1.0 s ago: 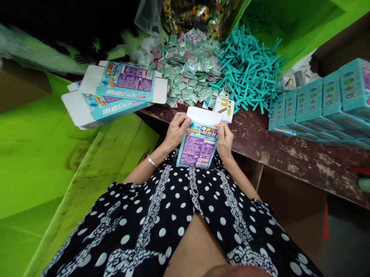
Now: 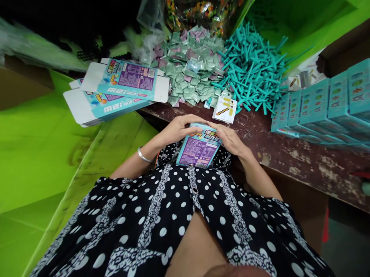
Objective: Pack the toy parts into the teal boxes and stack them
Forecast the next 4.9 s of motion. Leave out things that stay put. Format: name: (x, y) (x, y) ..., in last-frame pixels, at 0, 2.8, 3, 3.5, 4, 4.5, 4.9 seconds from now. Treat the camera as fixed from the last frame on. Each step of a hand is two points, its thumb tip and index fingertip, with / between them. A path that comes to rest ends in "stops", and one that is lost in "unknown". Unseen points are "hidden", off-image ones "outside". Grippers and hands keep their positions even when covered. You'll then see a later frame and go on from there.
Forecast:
teal and purple toy box: (127, 79) (186, 132) (187, 131) (196, 127) (192, 140) (191, 140) (190, 135)
left hand: (204, 127)/(208, 123) (195, 121)/(200, 124) (188, 121)/(188, 119) (188, 111)/(187, 100) (184, 111)/(179, 116) (185, 113)/(187, 116) (179, 118)/(180, 109)
right hand: (217, 130)/(204, 123) (202, 138)/(196, 138) (198, 125)/(187, 116) (211, 108)/(206, 101) (201, 114)/(208, 118) (195, 115)/(189, 119) (198, 130)/(196, 106)

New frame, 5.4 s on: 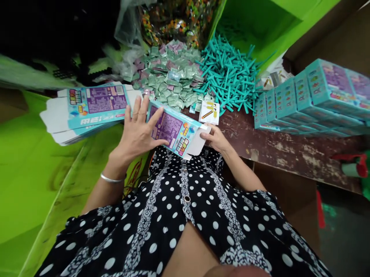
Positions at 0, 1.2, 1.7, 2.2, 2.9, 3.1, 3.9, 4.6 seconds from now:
teal and purple toy box: (173, 131) (167, 139) (164, 138) (166, 132) (168, 134) (165, 136) (171, 133) (171, 132)
white pickaxe picture card: (209, 112) (210, 96) hidden hidden hidden hidden hidden hidden
teal plastic stick tool: hidden hidden hidden hidden (137, 35) (91, 66) (100, 51) (136, 88)
black pickaxe-shaped pegboard: hidden hidden hidden hidden hidden hidden (94, 66) (146, 107)
left hand: (172, 145)/(165, 109) (167, 133)/(164, 131) (164, 130)/(160, 130) (164, 122)/(161, 125) (167, 121)/(164, 123) (167, 120)/(164, 123) (169, 120)/(165, 121) (169, 120)/(165, 118)
right hand: (199, 133)/(201, 130) (217, 99)/(219, 104) (181, 103)/(181, 101) (184, 102)/(186, 104) (137, 48)/(141, 51) (93, 75)/(96, 71) (116, 65)/(109, 54) (143, 98)/(135, 96)

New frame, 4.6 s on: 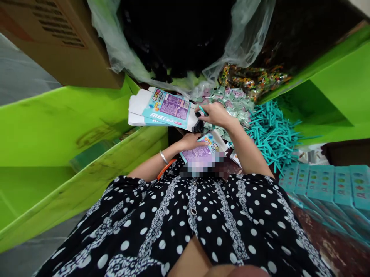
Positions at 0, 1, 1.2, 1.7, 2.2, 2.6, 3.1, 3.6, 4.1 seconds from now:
teal and purple toy box: (202, 153) (218, 160) (218, 158) (224, 141) (214, 147) (220, 160) (223, 166) stops
teal plastic stick tool: (201, 110) (244, 136) hidden hidden hidden hidden hidden hidden hidden
black pickaxe-shaped pegboard: (198, 125) (235, 142) (230, 135) (225, 133) hidden hidden hidden hidden hidden
bag of colorful beads: hidden hidden hidden (251, 78) (250, 102) (250, 131) (240, 147) (237, 150) hidden
left hand: (208, 144)/(203, 139) (220, 152)/(214, 146) (219, 149)/(213, 144) (217, 144)/(212, 132) (217, 137)/(210, 136) (225, 152)/(218, 146) (225, 156)/(218, 148) (225, 160)/(218, 151) (221, 159)/(216, 145)
right hand: (201, 119)/(195, 114) (230, 133)/(236, 138) (238, 136)/(241, 140) (245, 88)/(250, 78) unknown

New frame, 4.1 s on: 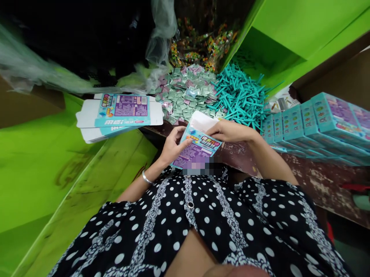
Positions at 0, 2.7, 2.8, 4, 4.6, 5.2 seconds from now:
teal and purple toy box: (195, 146) hidden outside hidden hidden hidden
teal and purple toy box: (122, 110) hidden hidden (180, 165) (191, 134) (192, 151)

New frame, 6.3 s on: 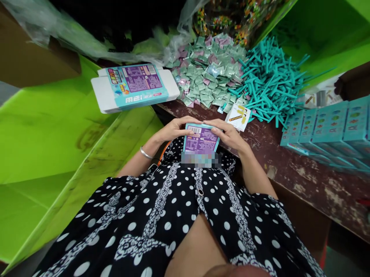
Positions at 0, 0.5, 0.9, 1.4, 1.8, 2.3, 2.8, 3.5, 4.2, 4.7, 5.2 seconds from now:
teal and purple toy box: (200, 143) (203, 108) (193, 147) (190, 143) (189, 143) (189, 133) (195, 129) (188, 129) (189, 125) (191, 125) (193, 125)
white pickaxe picture card: (238, 117) (238, 117) (238, 117) (237, 117) (237, 116) (254, 103) hidden hidden hidden hidden hidden
teal plastic stick tool: hidden hidden hidden hidden hidden hidden hidden hidden hidden (273, 74) (252, 18)
left hand: (196, 136)/(200, 125) (182, 108)/(177, 95) (197, 146)/(197, 136) (196, 138)/(192, 135) (195, 138)/(191, 134) (196, 127)/(190, 125) (200, 121)/(192, 119) (193, 118)/(189, 119) (192, 110)/(187, 115) (196, 110)/(193, 115) (198, 111)/(195, 115)
right hand: (210, 130)/(201, 124) (231, 132)/(231, 115) (224, 137)/(224, 129) (235, 129)/(240, 121) (236, 131)/(239, 120) (264, 106)/(259, 110) (263, 106)/(260, 106) (232, 84)/(229, 84) (243, 79)/(243, 71) (261, 76)/(260, 79) (235, 36)/(234, 41)

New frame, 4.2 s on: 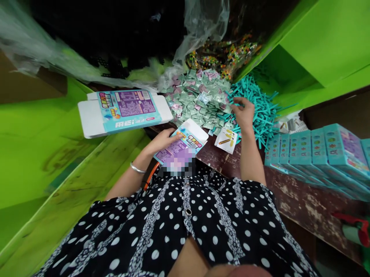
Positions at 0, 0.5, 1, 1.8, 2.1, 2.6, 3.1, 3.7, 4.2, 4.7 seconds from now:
teal and purple toy box: (180, 148) (182, 148) (184, 148) (182, 148) (184, 147) (184, 144) (190, 147) (196, 143) (194, 147) (183, 143)
teal plastic stick tool: hidden (252, 105) (233, 65) (189, 40) (257, 72) (237, 95) (221, 109) hidden hidden hidden
black pickaxe-shaped pegboard: hidden hidden hidden (168, 61) (226, 66) (238, 58) (213, 130) (216, 130) hidden hidden
bag of colorful beads: hidden hidden hidden hidden hidden hidden hidden hidden (232, 64) (239, 61)
left hand: (184, 135)/(178, 138) (188, 135)/(184, 137) (190, 135)/(186, 137) (188, 134)/(187, 136) (189, 134)/(183, 138) (187, 132)/(182, 134) (191, 135)/(186, 133) (191, 137)/(185, 132) (193, 139)/(189, 134) (184, 131)/(180, 132)
right hand: (228, 108)/(228, 101) (243, 106)/(242, 108) (221, 75)/(220, 78) (183, 50)/(195, 56) (243, 67)/(245, 79) (241, 67)/(239, 89) (214, 124)/(217, 124) (214, 109)/(213, 109) (234, 75)/(237, 76) (249, 49)/(251, 61)

